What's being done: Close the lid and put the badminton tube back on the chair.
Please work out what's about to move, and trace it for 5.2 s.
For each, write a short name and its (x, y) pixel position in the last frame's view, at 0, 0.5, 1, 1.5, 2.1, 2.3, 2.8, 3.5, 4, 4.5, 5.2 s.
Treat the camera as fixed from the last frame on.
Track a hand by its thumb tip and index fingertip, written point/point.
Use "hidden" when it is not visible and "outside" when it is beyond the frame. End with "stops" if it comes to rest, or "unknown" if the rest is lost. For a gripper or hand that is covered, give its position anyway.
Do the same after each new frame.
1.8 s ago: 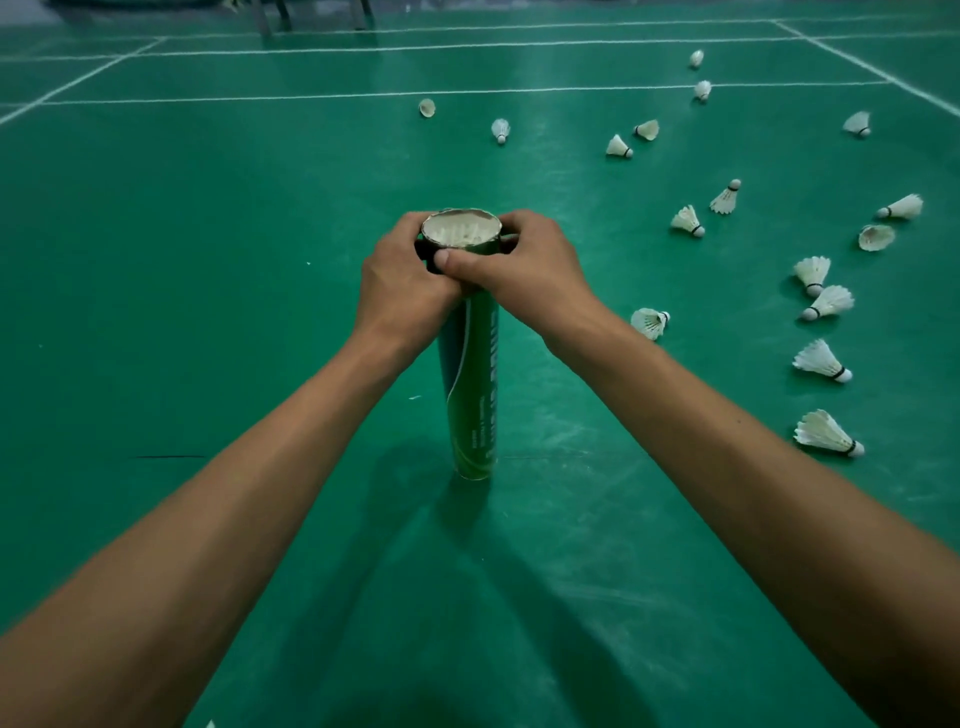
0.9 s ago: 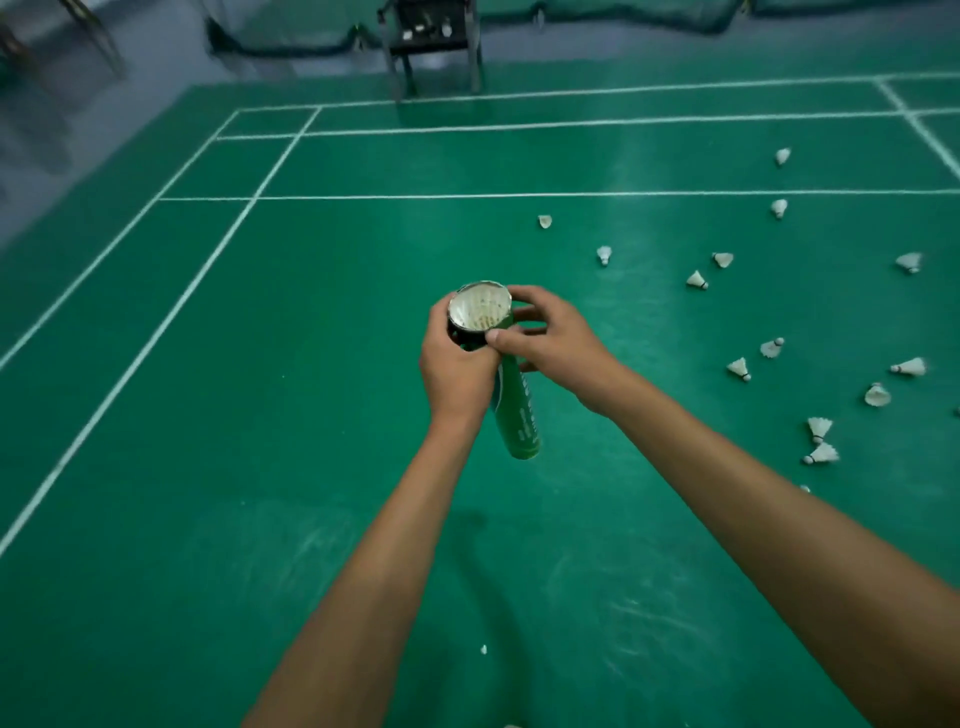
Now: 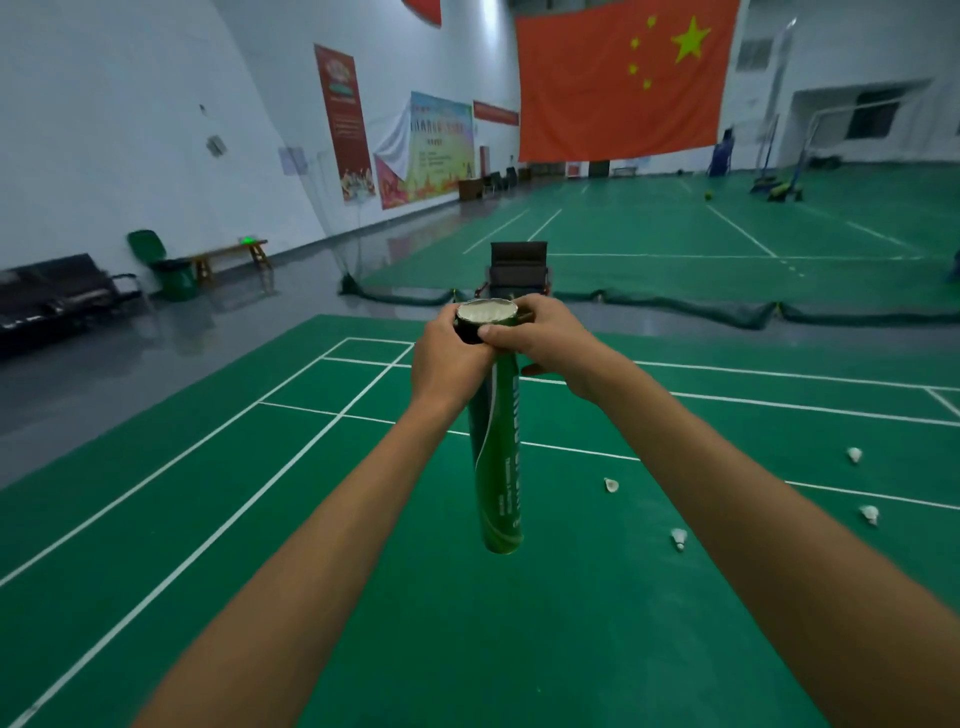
light green shuttlecock tube: (497, 435) (467, 335) (469, 270) (478, 265) (483, 258) (481, 255) (486, 252) (482, 259) (477, 283) (482, 298) (484, 306)
left hand: (505, 342)/(488, 317) (468, 274)/(460, 263) (478, 237)/(470, 227) (493, 246)/(481, 237) (492, 244)/(484, 239) (492, 242)/(484, 237) (494, 244)/(488, 240) (487, 260)/(484, 256) (486, 283)/(484, 278) (487, 299)/(483, 296) (488, 307)/(483, 304)
right hand: (480, 332)/(495, 317) (450, 266)/(462, 262) (466, 228)/(478, 223) (499, 245)/(502, 242) (494, 245)/(499, 240) (496, 244)/(500, 240) (496, 251)/(503, 251) (487, 263)/(487, 263) (486, 287)/(488, 289) (491, 306)/(491, 306) (492, 315)/(489, 312)

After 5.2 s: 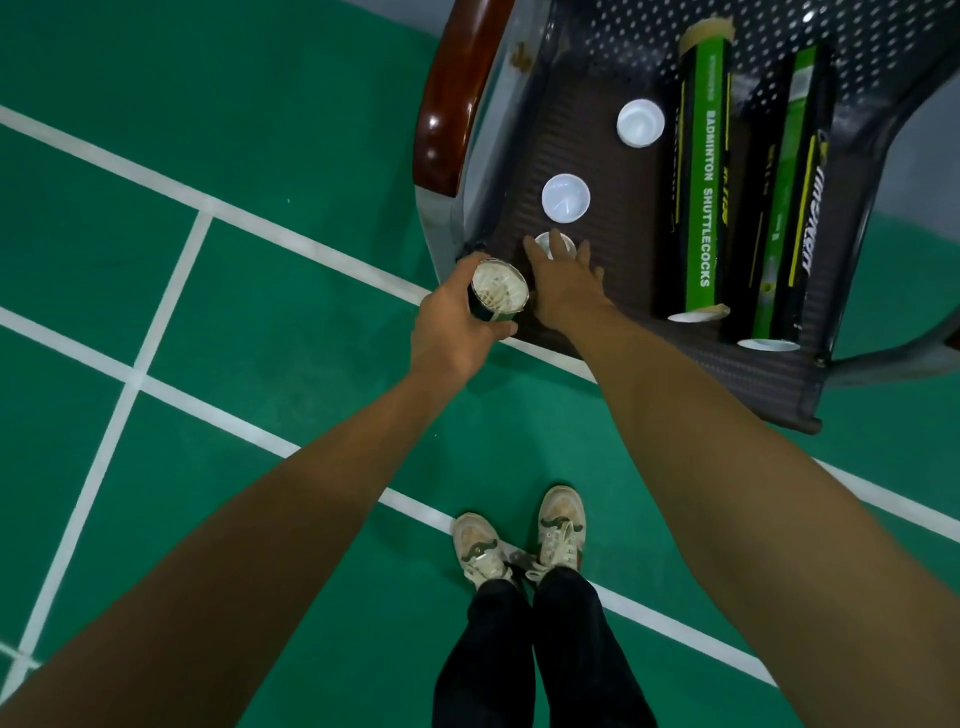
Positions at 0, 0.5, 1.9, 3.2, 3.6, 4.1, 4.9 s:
light green shuttlecock tube: (485, 303) (472, 293) hidden hidden hidden outside (917, 174)
white tube lid: (554, 248) (530, 229) hidden hidden hidden outside hidden
right hand: (541, 304)/(530, 243) (505, 230)/(532, 207) unknown

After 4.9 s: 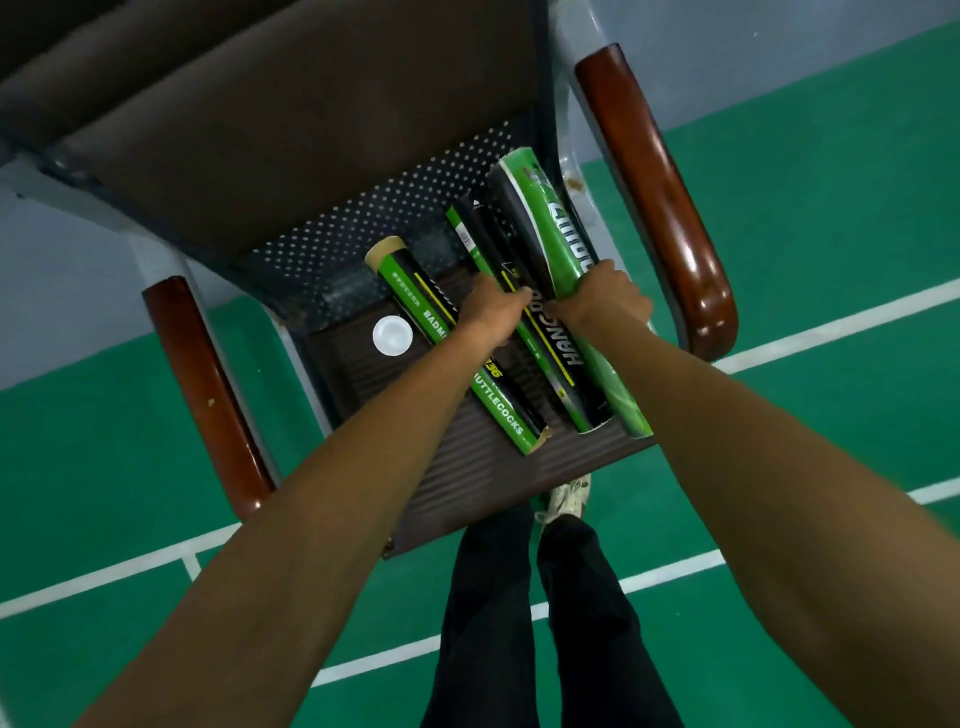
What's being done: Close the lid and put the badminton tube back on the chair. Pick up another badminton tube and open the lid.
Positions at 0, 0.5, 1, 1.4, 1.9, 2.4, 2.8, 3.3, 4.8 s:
light green shuttlecock tube: (576, 288) (561, 281) (566, 296) (546, 398) (546, 398) (546, 398) hidden hidden hidden
black Hangyu shuttlecock tube: (530, 317) (522, 319) (501, 280) (587, 195) hidden hidden hidden hidden hidden
left hand: (527, 286)/(492, 285) (529, 284)/(478, 293) (528, 251)/(467, 256) (650, 189)/(555, 126) unknown
right hand: (541, 307)/(602, 280) (534, 290)/(585, 269) (531, 263)/(572, 230) outside unknown

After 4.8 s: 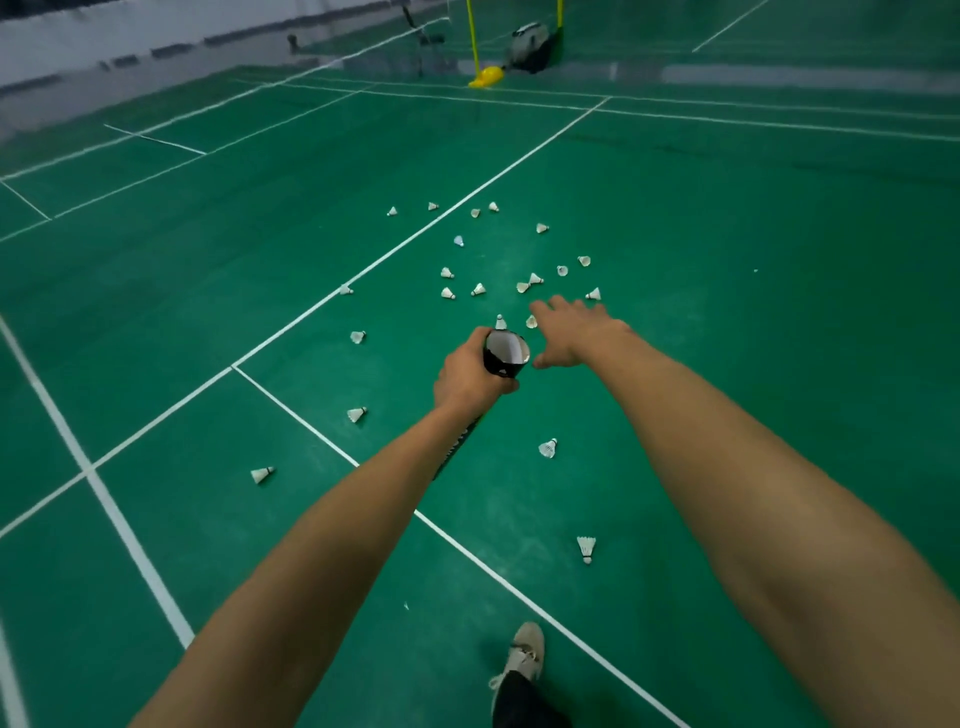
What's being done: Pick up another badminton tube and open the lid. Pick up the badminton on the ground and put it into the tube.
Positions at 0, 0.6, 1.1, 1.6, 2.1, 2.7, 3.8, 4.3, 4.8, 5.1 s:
black Hangyu shuttlecock tube: (473, 405) (485, 407) (515, 482) (516, 486) (522, 439) (507, 427) (475, 424) (468, 421) (464, 405) (462, 393)
white shuttlecock: (586, 549) (586, 549) (582, 551) (577, 552) (543, 435) (525, 416) hidden hidden hidden hidden
white shuttlecock: (549, 447) (549, 447) (549, 447) (549, 447) (549, 447) (549, 447) (547, 444) (517, 407) (506, 392) (500, 399)
left hand: (521, 384)/(497, 337) (525, 417)/(525, 390) (542, 495)/(551, 481) (554, 500)/(562, 486) (536, 444)/(540, 422) (531, 425)/(530, 402) (493, 433)/(494, 408) (490, 422)/(485, 399) (489, 403)/(484, 382) (486, 393)/(481, 371)
right hand: (533, 365)/(542, 314) (543, 408)/(556, 387) (560, 513)/(569, 500) (582, 542)/(589, 541) (551, 428)/(553, 431) (528, 412)/(533, 406) (542, 455)/(548, 455) (519, 415)/(524, 408) (518, 400)/(517, 389) (514, 407)/(512, 397)

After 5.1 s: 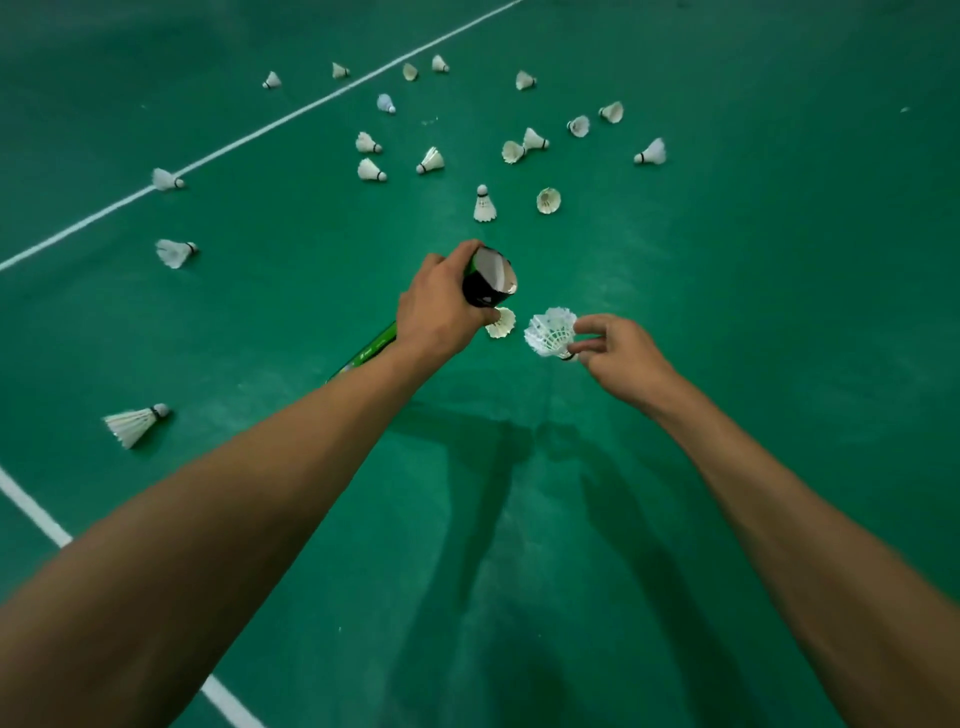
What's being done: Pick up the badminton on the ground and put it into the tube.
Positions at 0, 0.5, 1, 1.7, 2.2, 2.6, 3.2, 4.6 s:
black Hangyu shuttlecock tube: (420, 324) (417, 225) (356, 249) (257, 265) (266, 316) (261, 343) (196, 339) (256, 280)
white shuttlecock: (552, 333) (478, 112) (417, 142) hidden hidden hidden hidden hidden
white shuttlecock: (413, 354) (413, 354) (413, 354) (413, 354) (413, 354) (435, 377) (406, 364) hidden
left hand: (502, 316)/(479, 247) (469, 222)/(437, 157) (424, 194)/(379, 125) (326, 249)/(308, 191) (348, 306)/(328, 249) (339, 337)/(323, 283) (284, 331)/(264, 270) (329, 259)/(305, 207)
right hand: (594, 357)/(578, 329) (506, 169)/(495, 113) (390, 175)/(415, 100) (287, 244)/(305, 249) (366, 250)/(357, 261) (443, 361)/(452, 362) (408, 356)/(419, 349) (283, 196)/(309, 246)

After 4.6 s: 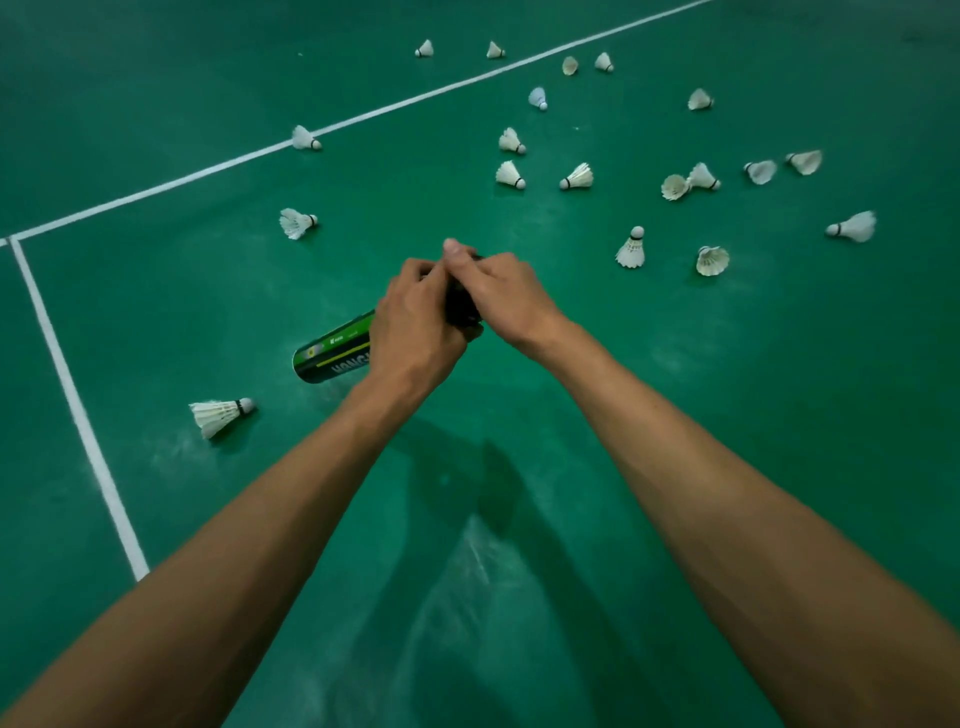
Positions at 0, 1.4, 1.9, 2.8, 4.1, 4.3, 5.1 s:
black Hangyu shuttlecock tube: (387, 330) (365, 350) (264, 346) (18, 424) (8, 398) outside outside
white shuttlecock: hidden (487, 248) (345, 266) hidden hidden hidden hidden
left hand: (475, 322)/(466, 253) (448, 346)/(432, 273) (366, 316)/(335, 241) (147, 372)/(111, 304) (128, 342)/(76, 308) (58, 363)/(6, 324) (11, 418)/outside
right hand: (449, 245)/(463, 312) (510, 237)/(502, 253) (341, 283)/(332, 276) outside/(56, 367) (135, 359)/(109, 333) (68, 373)/(55, 360) outside

